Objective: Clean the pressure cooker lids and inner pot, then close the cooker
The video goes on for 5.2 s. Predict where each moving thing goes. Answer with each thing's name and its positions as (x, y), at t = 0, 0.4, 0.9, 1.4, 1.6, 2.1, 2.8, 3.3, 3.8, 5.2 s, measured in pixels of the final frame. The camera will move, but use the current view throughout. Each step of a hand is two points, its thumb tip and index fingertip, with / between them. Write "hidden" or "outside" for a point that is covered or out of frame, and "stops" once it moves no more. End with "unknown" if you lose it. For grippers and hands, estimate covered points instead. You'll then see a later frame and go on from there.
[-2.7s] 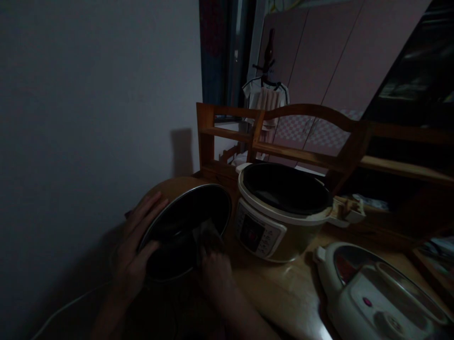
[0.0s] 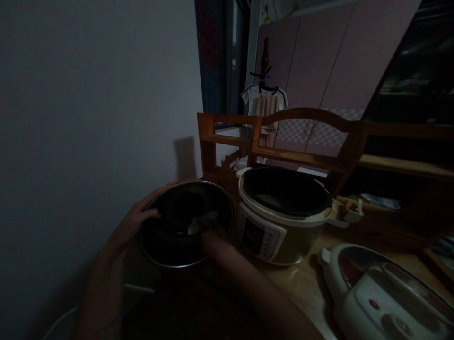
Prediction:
black inner pot: (187, 224) (189, 229) (192, 229) (192, 231) (192, 233) (188, 236) (194, 227) (194, 226) (193, 226) (191, 221)
white cleaning wipe: hidden (203, 226) (186, 247) (184, 249) (184, 250) (184, 256) (188, 255) stops
left hand: (165, 212)/(174, 185) (168, 218)/(176, 193) (171, 220)/(182, 195) (171, 226)/(182, 200) (171, 226)/(181, 199) (165, 231)/(175, 202) (175, 218)/(181, 190) (179, 213)/(181, 189) (180, 211)/(180, 189) (181, 200)/(176, 185)

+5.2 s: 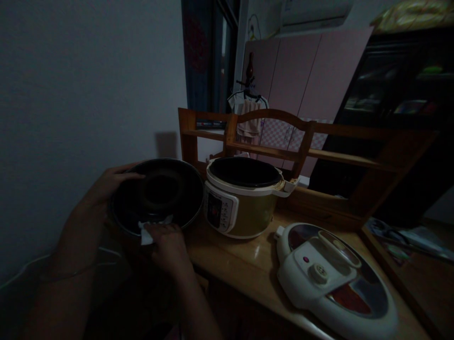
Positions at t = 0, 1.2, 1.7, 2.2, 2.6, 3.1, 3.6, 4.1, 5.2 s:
black inner pot: (157, 197) hidden (149, 206) (147, 205) (139, 209) (154, 203) (158, 203) (158, 204) (152, 204)
white cleaning wipe: (151, 230) (160, 223) (160, 224) (138, 228) (137, 232) (156, 227) (136, 225) (171, 223) (180, 213)
right hand: (152, 246)/(144, 226) (160, 237)/(162, 227) (164, 235)/(158, 222) (132, 242)/(124, 228) (135, 250)/(134, 230) (163, 234)/(153, 225) (133, 238)/(130, 223) (158, 241)/(165, 222) (167, 229)/(175, 216)

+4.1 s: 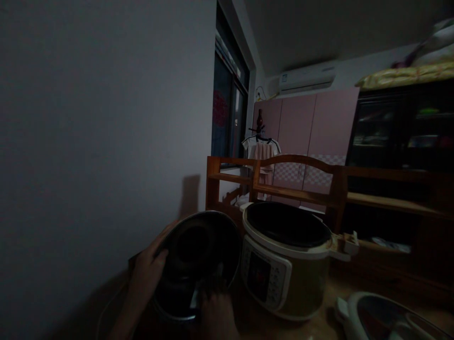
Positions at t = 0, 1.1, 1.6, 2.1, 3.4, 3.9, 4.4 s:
white cleaning wipe: (206, 290) (217, 275) (229, 239) (221, 270) (220, 274) stops
right hand: (189, 319)/(196, 287) (203, 300)/(208, 278) (230, 260)/(221, 241) (222, 286)/(218, 283) unknown

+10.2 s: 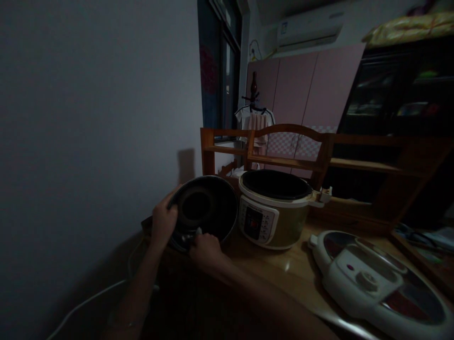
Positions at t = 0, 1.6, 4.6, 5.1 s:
white cleaning wipe: (193, 236) (207, 234) (217, 213) (212, 195)
left hand: (176, 205)/(182, 188) (176, 203)/(182, 185) (185, 198)/(183, 188) (185, 196)/(183, 187)
right hand: (190, 246)/(187, 243) (209, 248)/(208, 245) (205, 229)/(205, 224) (203, 212)/(205, 202)

